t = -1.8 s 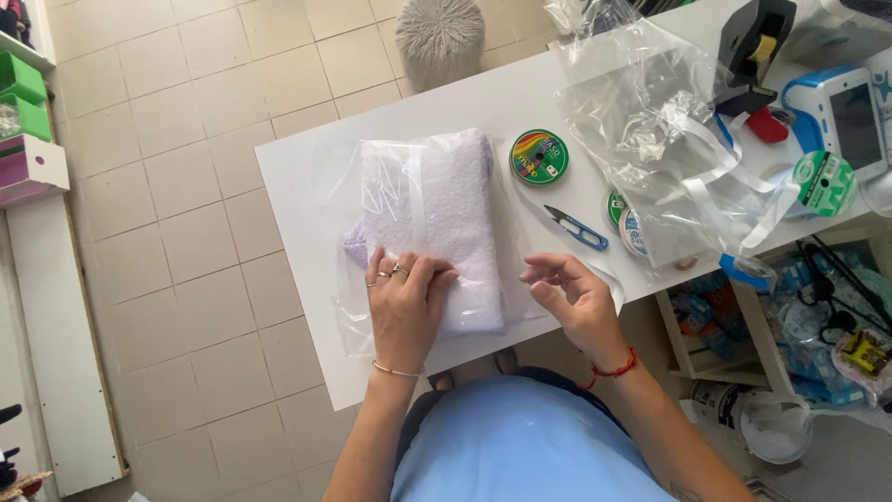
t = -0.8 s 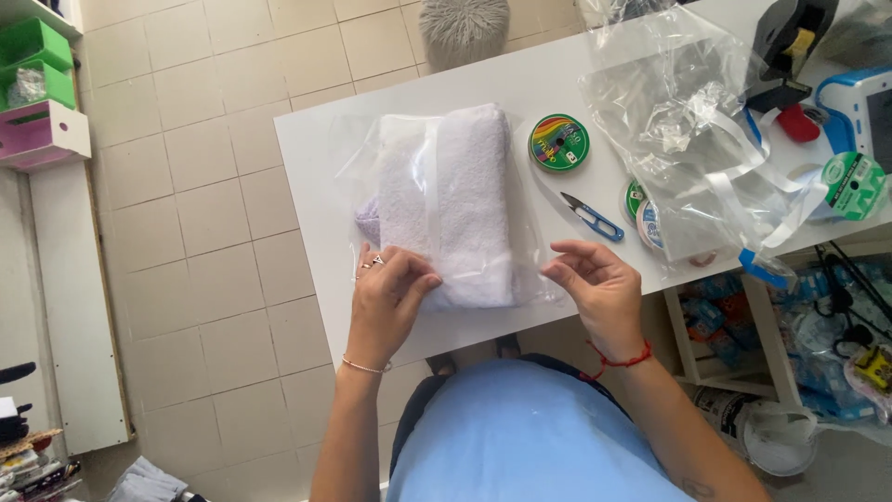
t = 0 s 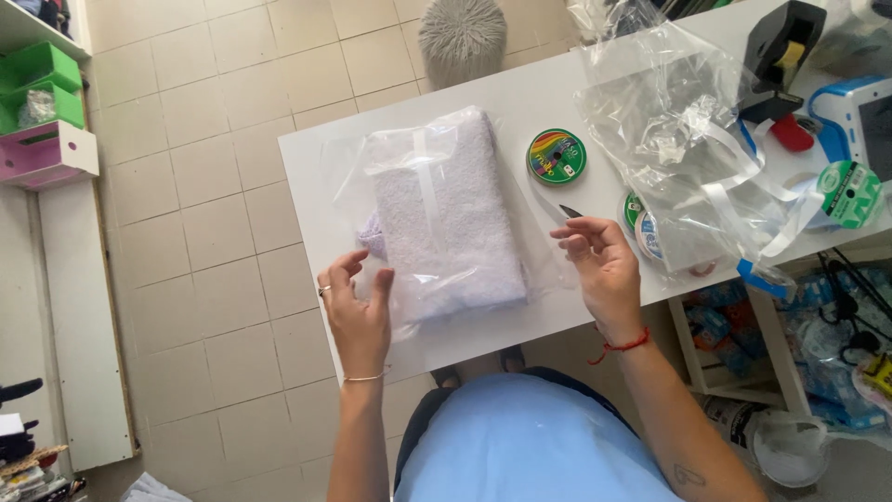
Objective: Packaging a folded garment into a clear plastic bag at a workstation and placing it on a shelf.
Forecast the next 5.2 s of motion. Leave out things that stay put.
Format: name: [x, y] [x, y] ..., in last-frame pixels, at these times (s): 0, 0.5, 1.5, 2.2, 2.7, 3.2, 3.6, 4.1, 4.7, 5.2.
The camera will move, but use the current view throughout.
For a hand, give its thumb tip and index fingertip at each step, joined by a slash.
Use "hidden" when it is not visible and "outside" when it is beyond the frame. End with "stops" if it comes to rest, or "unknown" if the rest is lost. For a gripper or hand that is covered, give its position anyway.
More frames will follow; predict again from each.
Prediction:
folded lavender garment in clear plastic bag: [446, 213] [443, 218] [437, 213] [439, 218] [438, 219] [447, 230] [448, 226] [443, 231] [406, 248] [408, 272]
left hand: [392, 267]/[365, 257] [379, 295]/[376, 298] [445, 282]/[429, 281] [408, 317]/[366, 268] [394, 366]/[406, 368] [393, 327]/[382, 319] [398, 331]/[401, 342] [387, 294]/[388, 304] [326, 218]/[304, 226] [319, 287]/[293, 285]
right hand: [574, 233]/[572, 221] [547, 246]/[531, 243] [552, 258]/[564, 238] [619, 225]/[543, 226] [578, 282]/[582, 244] [562, 255]/[569, 222] [406, 376]/[385, 364] [508, 248]/[522, 212] [484, 165]/[524, 42] [508, 138]/[512, 141]

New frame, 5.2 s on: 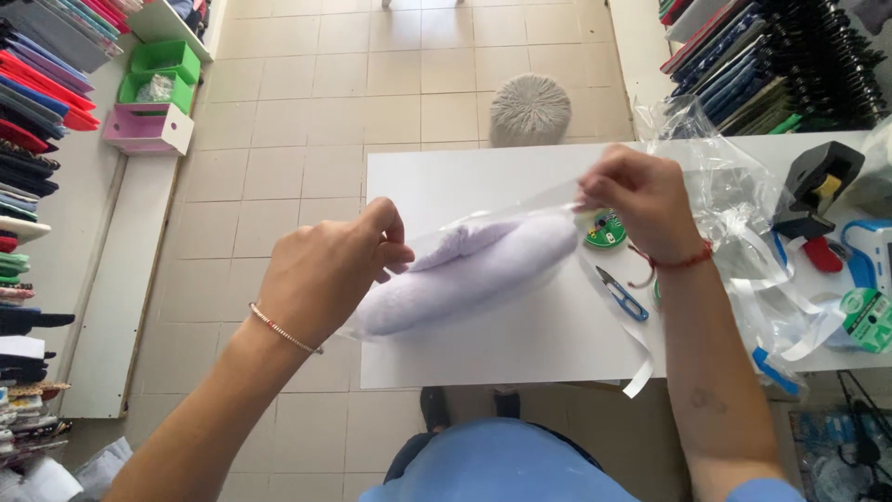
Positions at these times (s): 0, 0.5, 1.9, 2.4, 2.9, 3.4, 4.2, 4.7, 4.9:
folded lavender garment in clear plastic bag: [470, 271] [486, 290] [470, 297] [472, 303] [472, 303] [472, 305] [464, 305] stops
left hand: [405, 257]/[386, 250] [444, 308]/[438, 229] [496, 250]/[457, 256] [472, 271]/[470, 263] [450, 251]/[440, 275] [507, 282]/[495, 274] [498, 300]/[497, 249] [495, 302]/[492, 297] [486, 303]/[503, 288]
right hand: [577, 183]/[580, 187] [625, 234]/[611, 242] [628, 305]/[623, 304] [559, 362]/[553, 358] [548, 356]/[543, 355] [539, 348]/[532, 352] [521, 352]/[520, 341] [541, 326]/[557, 308] [532, 335]/[561, 283]

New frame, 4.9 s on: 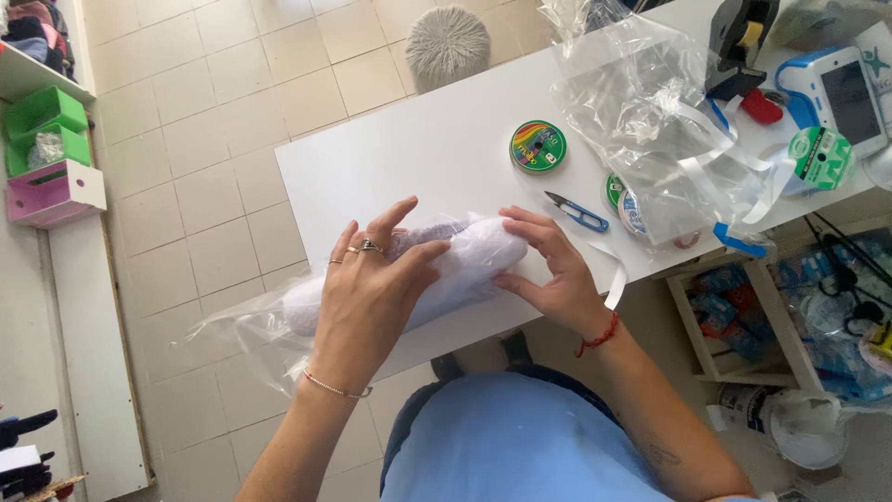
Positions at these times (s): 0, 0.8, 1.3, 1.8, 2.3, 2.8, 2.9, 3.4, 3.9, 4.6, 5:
folded lavender garment in clear plastic bag: [411, 279] [412, 274] [411, 275] [404, 277] [399, 269] [394, 276] [398, 275] [420, 266] [430, 268] [428, 266] [415, 261]
left hand: [430, 270]/[441, 250] [437, 268]/[428, 223] [412, 251]/[397, 231] [401, 259]/[395, 217] [356, 262]/[367, 233] [459, 277]/[469, 268] [455, 282]/[466, 258] [481, 270]/[468, 223] [482, 276]/[456, 230] [484, 267]/[462, 220] [486, 268]/[469, 220]
right hand: [490, 285]/[502, 223] [475, 286]/[495, 227] [471, 283]/[499, 228] [472, 284]/[500, 229] [473, 285]/[495, 232] [474, 286]/[496, 233] [482, 283]/[502, 230] [612, 274]/[619, 227] [757, 61]/[750, 70] [739, 99]/[733, 102] [744, 70]/[751, 79]

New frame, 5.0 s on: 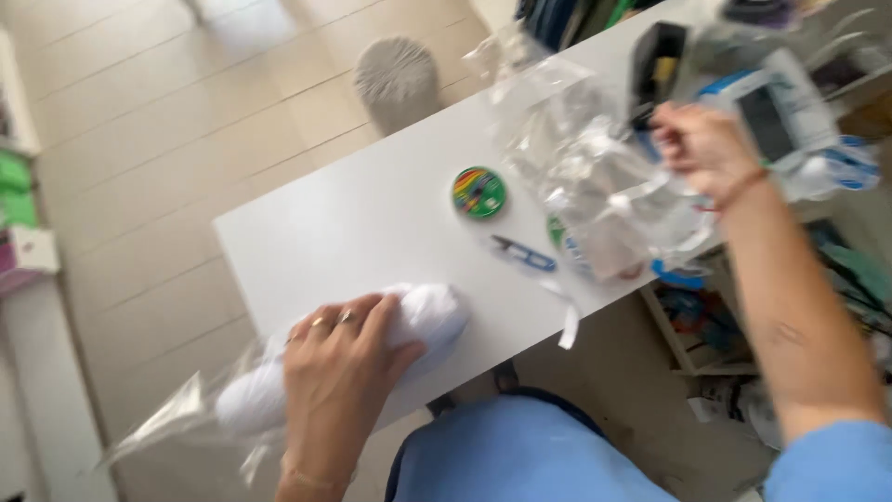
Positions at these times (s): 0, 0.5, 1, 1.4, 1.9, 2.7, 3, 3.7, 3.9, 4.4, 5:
folded lavender garment in clear plastic bag: [341, 356] [338, 364] [336, 357] [333, 359] [296, 392] [342, 375] [371, 350] [345, 355] [339, 349] stops
left hand: [418, 349]/[393, 306] [416, 350]/[382, 308] [415, 346]/[375, 313] [410, 356]/[375, 308] [200, 427]/[149, 397] [199, 247]/[197, 243] [294, 202]/[289, 190] [257, 190]/[257, 187] [251, 244]/[246, 228] [248, 322]/[242, 309] [274, 314]/[254, 293]
right hand: [657, 112]/[664, 120] [436, 399]/[447, 412] [418, 347]/[424, 366] [423, 365]/[446, 394] [340, 396]/[300, 326] [382, 322]/[373, 295] [417, 297]/[419, 251] [341, 281]/[352, 284] [369, 260]/[362, 225] [372, 254]/[363, 252] [348, 264]/[341, 261]

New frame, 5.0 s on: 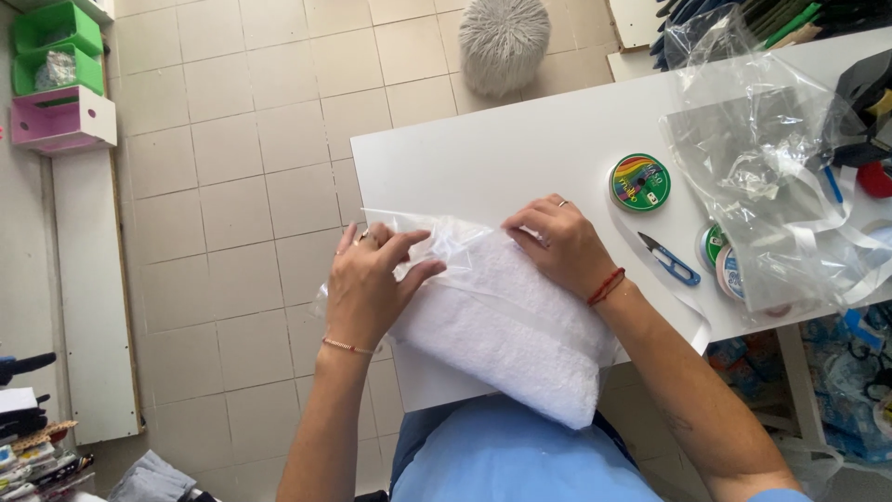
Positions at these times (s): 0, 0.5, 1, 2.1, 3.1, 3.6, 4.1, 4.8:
folded lavender garment in clear plastic bag: [495, 318] [496, 322] [496, 337] [504, 340] [503, 352] [503, 350] [514, 357] [533, 328]
left hand: [440, 266]/[424, 240] [427, 252]/[431, 250] [426, 289]/[428, 299] [416, 330]/[429, 326] [394, 372]/[416, 362] [418, 405]/[415, 372] [440, 432]/[420, 382] [489, 381]/[446, 344]
right hand: [510, 232]/[507, 228] [516, 245]/[508, 245] [498, 280]/[483, 260] [515, 233]/[510, 227] [519, 333]/[506, 315] [454, 420]/[433, 350] [494, 411]/[493, 395] [867, 126]/[864, 147]

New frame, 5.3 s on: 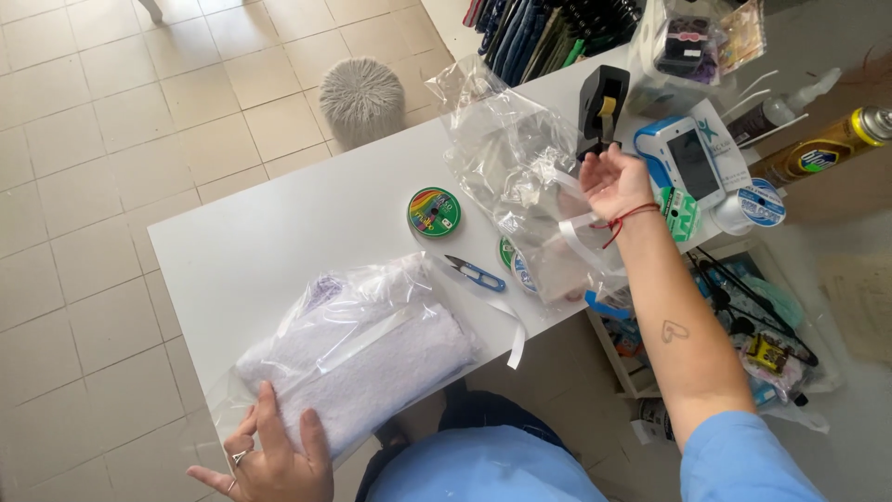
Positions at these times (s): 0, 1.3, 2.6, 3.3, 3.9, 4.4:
folded lavender garment in clear plastic bag: [355, 356] [327, 371] [253, 338] stops
left hand: [305, 408]/[261, 390] [304, 408]/[248, 391] [242, 468]/[241, 438] [289, 490]/[302, 452] [234, 416]/[228, 419] [263, 490]/[255, 495]
right hand: [610, 146]/[604, 154] [278, 357]/[292, 323] [340, 353]/[295, 351] [336, 463]/[314, 456] [327, 380]/[319, 384] [374, 435]/[362, 418]

